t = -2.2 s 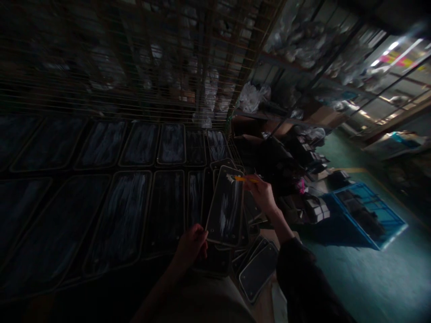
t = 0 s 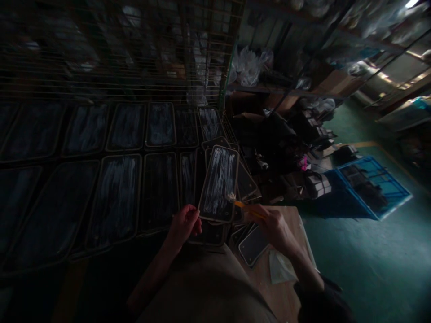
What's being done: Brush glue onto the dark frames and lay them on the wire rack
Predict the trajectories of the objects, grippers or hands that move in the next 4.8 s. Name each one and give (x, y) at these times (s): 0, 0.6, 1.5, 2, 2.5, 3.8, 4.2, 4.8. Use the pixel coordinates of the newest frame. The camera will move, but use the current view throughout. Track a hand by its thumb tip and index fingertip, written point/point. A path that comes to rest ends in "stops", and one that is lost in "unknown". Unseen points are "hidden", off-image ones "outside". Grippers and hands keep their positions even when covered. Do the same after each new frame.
yellow-handled glue brush: (244, 206) (226, 196) (248, 163) (250, 168) (253, 182) (251, 183) (251, 183) (269, 177)
dark rectangular frame panel: (220, 183) (220, 184) (221, 184) (221, 184) (224, 172) (190, 119) (189, 123) (189, 123)
left hand: (200, 210)/(198, 215) (201, 211)/(199, 215) (203, 212)/(199, 213) (202, 210)/(201, 211) (197, 185)/(201, 180) (181, 137)/(179, 132) (184, 139)/(180, 137) (208, 211)/(201, 215)
right hand: (252, 215)/(245, 208) (237, 196)/(230, 194) (253, 168)/(249, 163) (259, 179)/(255, 172) (245, 199)/(239, 190) (244, 198)/(239, 190) (244, 199)/(239, 190) (261, 197)/(255, 187)

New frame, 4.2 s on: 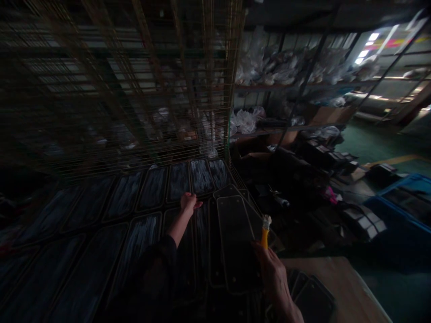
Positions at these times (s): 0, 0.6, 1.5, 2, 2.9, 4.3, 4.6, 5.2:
yellow-handled glue brush: (265, 235) (280, 228) (245, 231) (257, 280) (229, 228) (251, 251) (254, 259) (273, 274)
left hand: (196, 193)/(193, 192) (223, 275)/(217, 282) (230, 279)/(226, 288) (228, 279)/(225, 288) (226, 280)/(224, 288) (227, 282)/(225, 288) (228, 282)/(226, 287) (231, 283)/(227, 289)
right hand: (261, 257)/(254, 245) (277, 254)/(268, 241) (251, 243)/(245, 236) (267, 285)/(257, 279) (236, 235)/(231, 232) (263, 248)/(255, 246) (265, 272)/(256, 264) (288, 276)/(280, 271)

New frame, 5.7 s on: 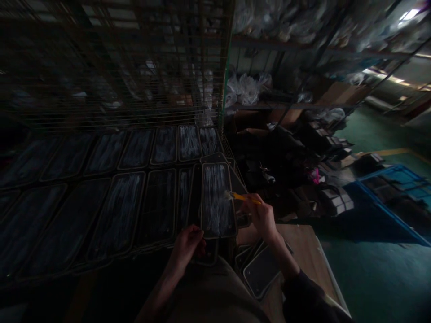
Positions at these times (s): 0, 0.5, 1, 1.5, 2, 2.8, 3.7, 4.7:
yellow-handled glue brush: (241, 197) (237, 191) (258, 183) (240, 183) (240, 184) (256, 182) (248, 192) (271, 198)
dark rectangular frame panel: (218, 199) (218, 201) (219, 199) (186, 203) (158, 201) (161, 198) stops
dark rectangular frame panel: (237, 186) (237, 186) (237, 186) (237, 186) (220, 180) (223, 183) (217, 186) (233, 185)
dark rectangular frame panel: hidden hidden hidden hidden (208, 204) (208, 204) (208, 204) (238, 190)
left hand: (205, 230)/(202, 234) (205, 230)/(202, 235) (203, 222)/(207, 215) (159, 218)/(164, 214) (141, 229)/(136, 223) (164, 222)/(166, 213) (205, 196)/(202, 195) (226, 198)/(223, 191)
right hand: (248, 200)/(243, 197) (244, 192)/(240, 191) (252, 199)/(247, 190) (231, 203)/(232, 193) (232, 203)/(231, 193) (242, 195)/(244, 189) (233, 208)/(235, 200) (255, 212)/(258, 205)

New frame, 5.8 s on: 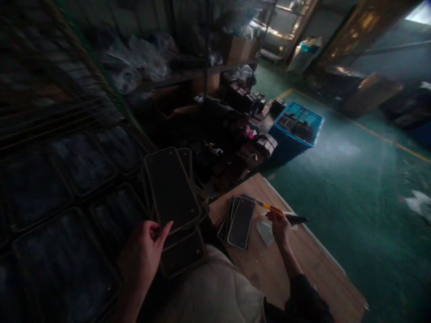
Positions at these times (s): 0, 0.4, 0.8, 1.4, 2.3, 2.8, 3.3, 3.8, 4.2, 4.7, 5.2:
yellow-handled glue brush: (266, 206) (284, 229) (277, 223) (275, 228) (278, 236) (275, 232) (264, 188) (171, 161) (163, 161) (184, 221) (155, 176)
dark rectangular frame panel: (171, 189) (173, 189) (174, 190) (177, 190) (176, 189) (176, 190) (176, 192) (171, 198) (167, 197) stops
right hand: (274, 212)/(272, 208) (285, 230)/(283, 229) (277, 223)/(274, 222) (276, 233)/(275, 230) (283, 234)/(279, 234) (283, 230)/(279, 230) (273, 195)/(269, 194) (181, 168)/(177, 164) (175, 166)/(170, 163) (196, 223)/(188, 219) (163, 176)/(161, 173)

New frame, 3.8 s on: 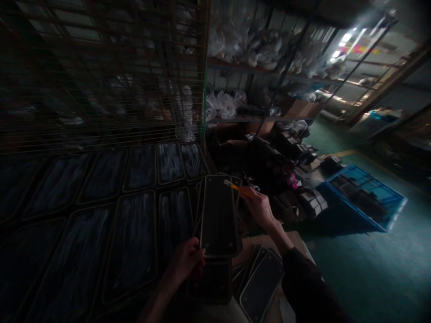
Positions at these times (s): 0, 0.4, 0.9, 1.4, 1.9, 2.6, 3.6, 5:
yellow-handled glue brush: (236, 187) (228, 183) (235, 244) (220, 193) (210, 192) (224, 213) (228, 190) (236, 214)
right hand: (242, 195)/(239, 190) (235, 191)/(232, 187) (247, 252)/(238, 244) (227, 196)/(224, 193) (216, 197)/(213, 194) (235, 210)/(232, 209) (237, 198)/(233, 194) (245, 217)/(242, 214)

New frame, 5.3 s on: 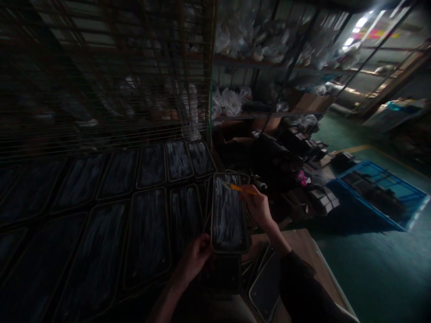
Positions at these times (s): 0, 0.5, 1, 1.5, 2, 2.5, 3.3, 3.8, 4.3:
yellow-handled glue brush: (236, 188) (232, 180) (273, 207) (269, 209) (267, 209) (270, 203) (248, 180) (243, 211) (239, 225)
dark rectangular frame panel: (228, 213) (229, 212) (232, 210) (223, 160) (204, 149) (203, 153) stops
left hand: (216, 244)/(212, 244) (215, 243)/(211, 239) (214, 232)/(218, 221) (205, 164)/(204, 155) (205, 162)/(203, 159) (204, 166)/(205, 167) (210, 226)/(205, 227) (210, 227)/(206, 230) (209, 230)/(206, 230)
right hand: (245, 192)/(241, 188) (242, 186)/(239, 183) (258, 214)/(256, 206) (258, 225)/(251, 213) (255, 222)/(250, 213) (260, 222)/(251, 211) (252, 191)/(247, 185) (249, 224)/(244, 220) (252, 216)/(246, 219)

